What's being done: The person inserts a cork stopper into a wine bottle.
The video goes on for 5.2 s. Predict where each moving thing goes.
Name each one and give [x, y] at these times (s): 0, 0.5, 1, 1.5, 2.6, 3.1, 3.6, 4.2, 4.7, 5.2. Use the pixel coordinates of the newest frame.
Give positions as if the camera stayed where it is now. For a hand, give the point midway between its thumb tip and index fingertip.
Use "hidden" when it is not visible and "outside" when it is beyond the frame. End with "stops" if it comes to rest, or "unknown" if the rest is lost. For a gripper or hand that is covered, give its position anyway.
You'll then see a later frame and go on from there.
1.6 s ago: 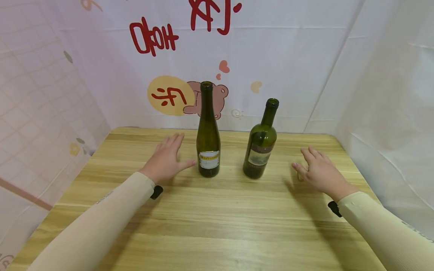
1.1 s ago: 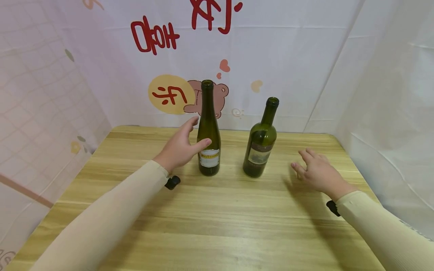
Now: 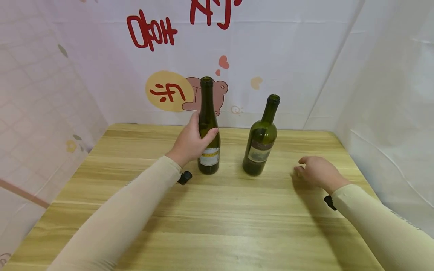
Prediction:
tan cork stopper: [298, 172] [298, 171] [297, 171] [288, 176] [220, 78] [205, 72] stops
right hand: [300, 166] [299, 167] [298, 171] [288, 179] [218, 76] [202, 67] [201, 67] [203, 72] stops

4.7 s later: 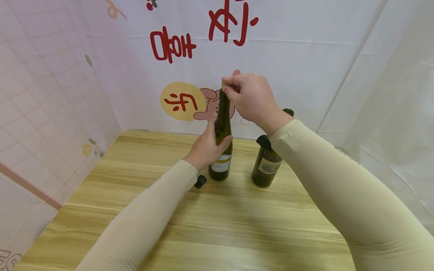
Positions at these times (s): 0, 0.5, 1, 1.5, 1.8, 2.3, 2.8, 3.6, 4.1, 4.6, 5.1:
right hand: [223, 84] [223, 85] [222, 85] [223, 85] [222, 85] [222, 85] [224, 84] [294, 77] [292, 118] [271, 139] [272, 140]

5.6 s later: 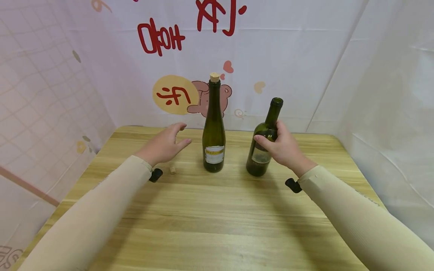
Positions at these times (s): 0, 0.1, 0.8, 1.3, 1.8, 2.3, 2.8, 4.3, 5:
tan cork stopper: [173, 169] [173, 169] [173, 169] [173, 169] [171, 165] [172, 162] [174, 163] [183, 159] [207, 164]
left hand: [189, 132] [185, 137] [176, 155] [175, 160] [175, 165] [176, 166] [178, 167] [190, 166] [211, 172]

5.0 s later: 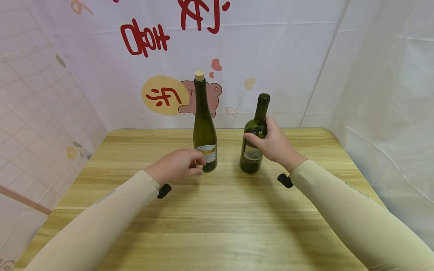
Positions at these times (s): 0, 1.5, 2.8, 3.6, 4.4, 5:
tan cork stopper: [197, 164] [221, 150] [232, 123] [242, 105] [252, 89] [260, 85]
left hand: [203, 172] [227, 154] [239, 127] [250, 108] [260, 90] [267, 86]

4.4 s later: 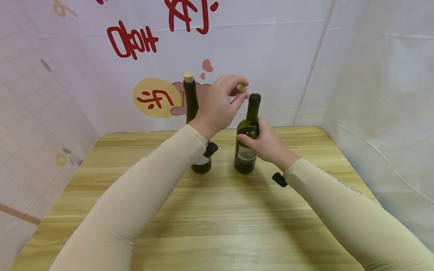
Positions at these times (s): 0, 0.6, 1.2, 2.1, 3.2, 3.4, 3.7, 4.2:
tan cork stopper: [241, 89] [249, 85] [257, 86] [257, 90] stops
left hand: [249, 90] [257, 86] [264, 85] [264, 89] stops

